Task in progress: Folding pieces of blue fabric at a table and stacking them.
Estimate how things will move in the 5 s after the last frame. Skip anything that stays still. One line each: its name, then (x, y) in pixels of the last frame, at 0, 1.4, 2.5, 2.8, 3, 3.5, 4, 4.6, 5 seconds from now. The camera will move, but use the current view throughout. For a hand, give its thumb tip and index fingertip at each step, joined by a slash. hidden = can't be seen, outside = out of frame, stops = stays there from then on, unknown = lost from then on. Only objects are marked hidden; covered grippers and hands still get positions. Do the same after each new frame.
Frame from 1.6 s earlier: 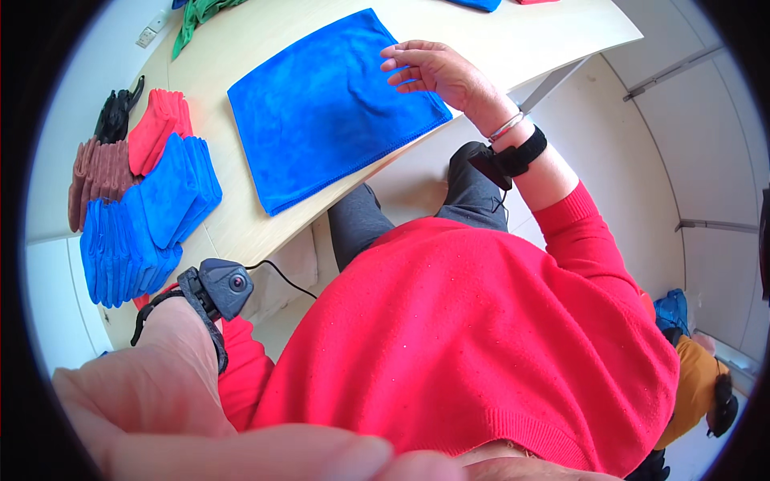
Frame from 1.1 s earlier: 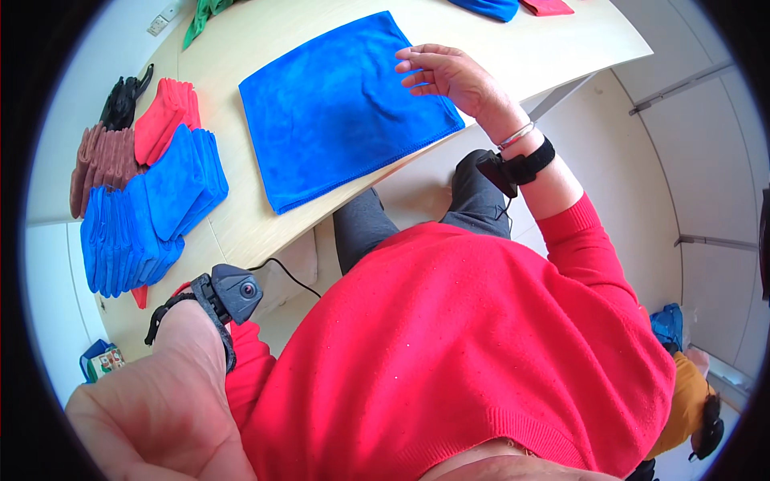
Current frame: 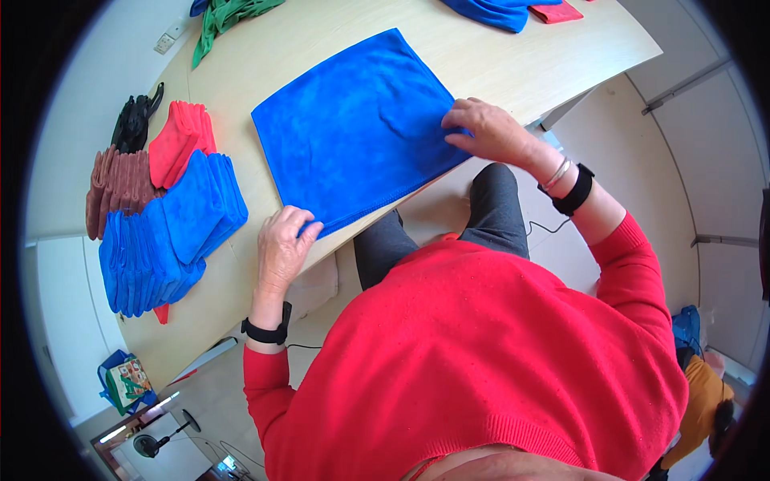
blue fabric cloth: (357, 132) (388, 96) (392, 92) (361, 118) (361, 129) (359, 137) (359, 138) (363, 148) (364, 149)
left hand: (318, 226)/(308, 213) (376, 40)/(377, 35) (335, 150)/(333, 119) (322, 187)/(313, 155) (302, 227)/(289, 199) (314, 223)/(312, 207) (300, 223)/(299, 217) (301, 221)/(299, 217) (307, 223)/(303, 220)
right hand: (451, 136)/(441, 120) (397, 146)/(398, 117) (416, 143)/(413, 124) (447, 149)/(444, 134) (475, 130)/(469, 117) (455, 143)/(443, 125) (464, 131)/(472, 127) (469, 119)/(473, 117) (479, 117)/(481, 118)

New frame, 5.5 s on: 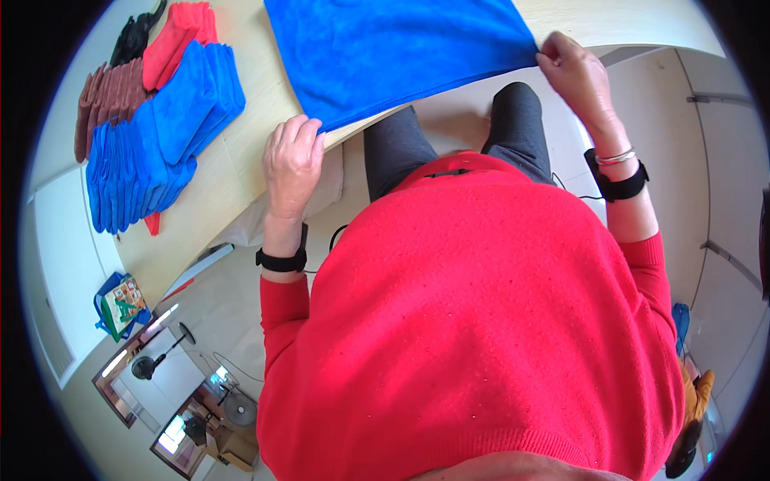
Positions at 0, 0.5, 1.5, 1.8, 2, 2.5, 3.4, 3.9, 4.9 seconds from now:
blue fabric cloth: (397, 42) (391, 18) (395, 25) (392, 33) (397, 36) (396, 39) (396, 39) (396, 39) (383, 7)
left hand: (320, 137)/(317, 125) (321, 130)/(324, 114) (326, 125)/(327, 115) (332, 140)/(331, 130) (348, 144)/(345, 133) outside (313, 89)/(304, 49) (315, 16)/outside (288, 0)/outside
right hand: (542, 52)/(547, 43) (524, 63)/(512, 50) (518, 65)/(513, 51) (521, 75)/(517, 65) (527, 74)/(523, 61) (367, 56)/(348, 27) outside outside outside

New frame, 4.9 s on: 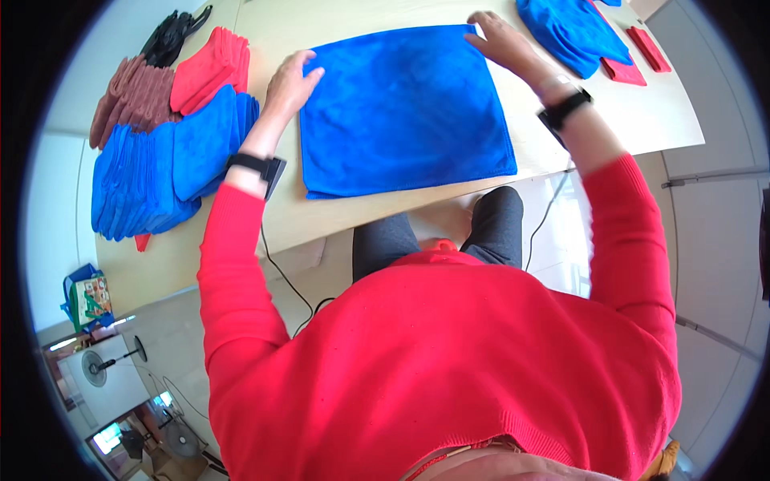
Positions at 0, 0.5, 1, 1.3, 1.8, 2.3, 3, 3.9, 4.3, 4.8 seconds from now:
blue fabric cloth: (403, 111) (393, 113) (394, 111) (393, 118) (399, 116) (411, 124) (412, 107) (416, 104) (417, 133) (429, 133)
left hand: (320, 72)/(313, 62) (323, 189)/(326, 175) (306, 163)/(310, 152) (318, 173)/(321, 162) (310, 193)/(315, 184) (298, 135)/(302, 120) (313, 82)/(308, 85) (319, 134)/(299, 153) (320, 167)/(299, 184) (372, 157)/(363, 120)
right hand: (468, 36)/(471, 21) (475, 190)/(460, 154) (411, 160)/(402, 128) (488, 142)/(477, 128) (497, 156)/(493, 147) (493, 92)/(494, 85) (487, 64)/(490, 63) (500, 113)/(506, 99) (512, 135)/(519, 113) (388, 175)/(391, 131)

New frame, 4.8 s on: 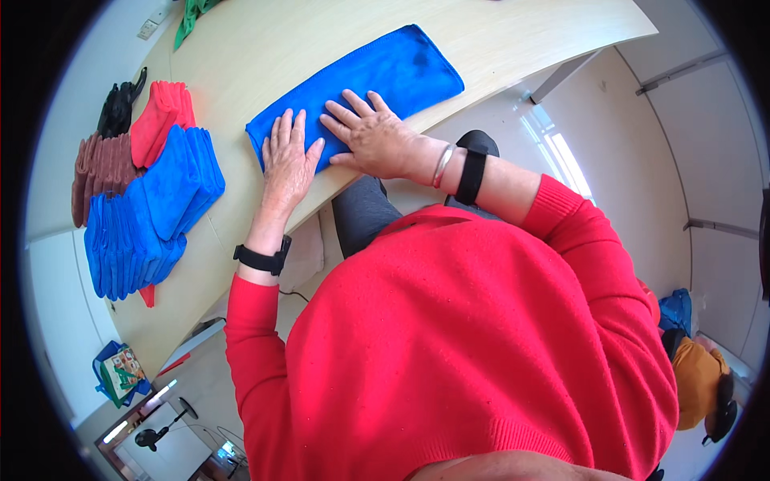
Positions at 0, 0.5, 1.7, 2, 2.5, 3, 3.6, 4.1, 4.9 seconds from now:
blue fabric cloth: (357, 94) (357, 94) (374, 97) (379, 94) (377, 96) (379, 94) (385, 99) (380, 97) (351, 106)
left hand: (318, 140)/(299, 111) (308, 159)/(287, 131) (398, 40)/(403, 36) (408, 35)/(415, 29) (401, 32)/(407, 27) (410, 46)/(415, 36) (408, 38)/(405, 33) (401, 40)/(391, 32) (312, 144)/(304, 113)
right hand: (335, 151)/(324, 110) (439, 98)/(439, 61) (446, 95)/(430, 80) (440, 100)/(422, 87) (445, 102)/(433, 87) (446, 102)/(432, 87) (445, 108)/(438, 86) (430, 85)/(428, 54) (413, 89)/(409, 56)

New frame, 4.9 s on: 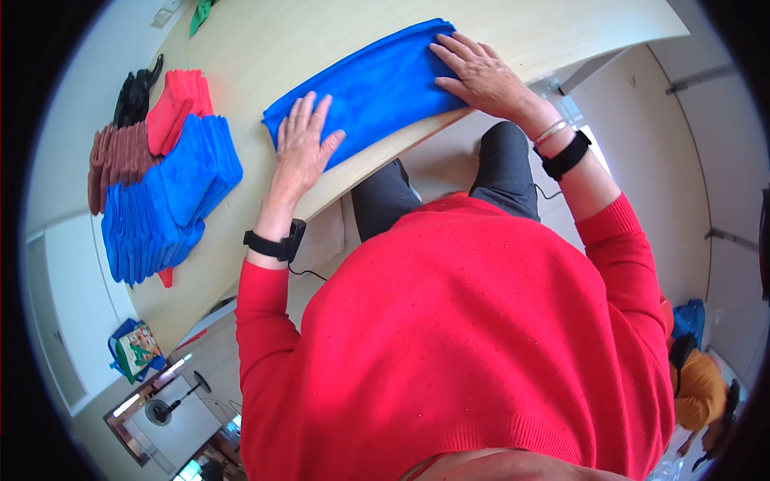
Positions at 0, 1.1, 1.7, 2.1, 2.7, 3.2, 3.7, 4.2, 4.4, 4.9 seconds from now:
blue fabric cloth: (367, 94) (367, 94) (346, 65) (344, 48) (362, 67) (375, 71) (372, 76) (370, 77) (367, 79) (353, 95)
left hand: (334, 131)/(325, 100) (356, 165)/(359, 139) (244, 92)/(243, 77) (215, 71)/(222, 64) (287, 137)/(288, 124) (347, 116)/(344, 85) (305, 116)/(293, 120) (294, 106)/(299, 98) (282, 112)/(286, 102) (267, 111)/(249, 81)
right hand: (438, 79)/(435, 44) (418, 139)/(393, 103) (453, 50)/(440, 28) outside (466, 44)/(449, 34) (404, 84)/(392, 50) unknown

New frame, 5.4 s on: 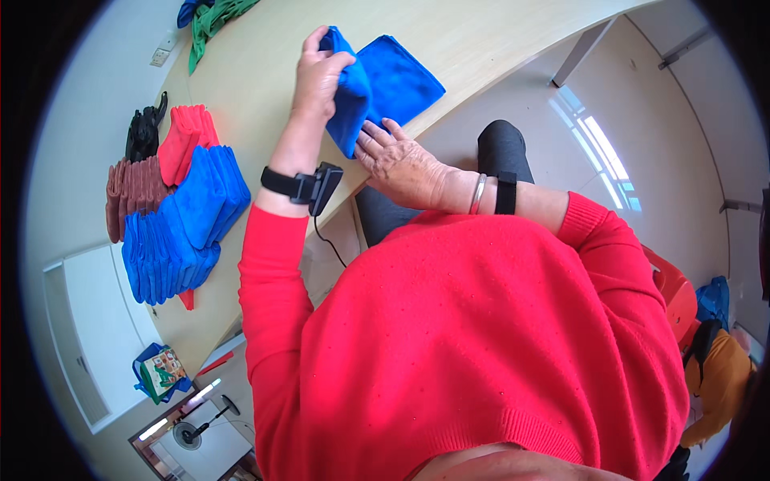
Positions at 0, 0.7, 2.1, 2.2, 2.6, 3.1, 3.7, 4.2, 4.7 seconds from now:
blue fabric cloth: (375, 91) (389, 89) (373, 116) (371, 116) (371, 116) (370, 118) (370, 120) (339, 154) (176, 190)
left hand: (353, 56)/(327, 29) (368, 69)/(362, 35) (337, 112)/(314, 97) (351, 110)/(328, 84) (315, 107)/(307, 105) (330, 154)/(330, 157) (336, 142)/(322, 145) (309, 157)/(325, 147) (167, 200)/(167, 198)
right hand: (370, 173)/(357, 143) (385, 169)/(371, 148) (379, 92)/(380, 50) (366, 108)/(367, 66) (409, 84)/(415, 53) (422, 128)/(427, 120) (427, 119)/(425, 129) (382, 111)/(395, 129) (181, 180)/(194, 172)

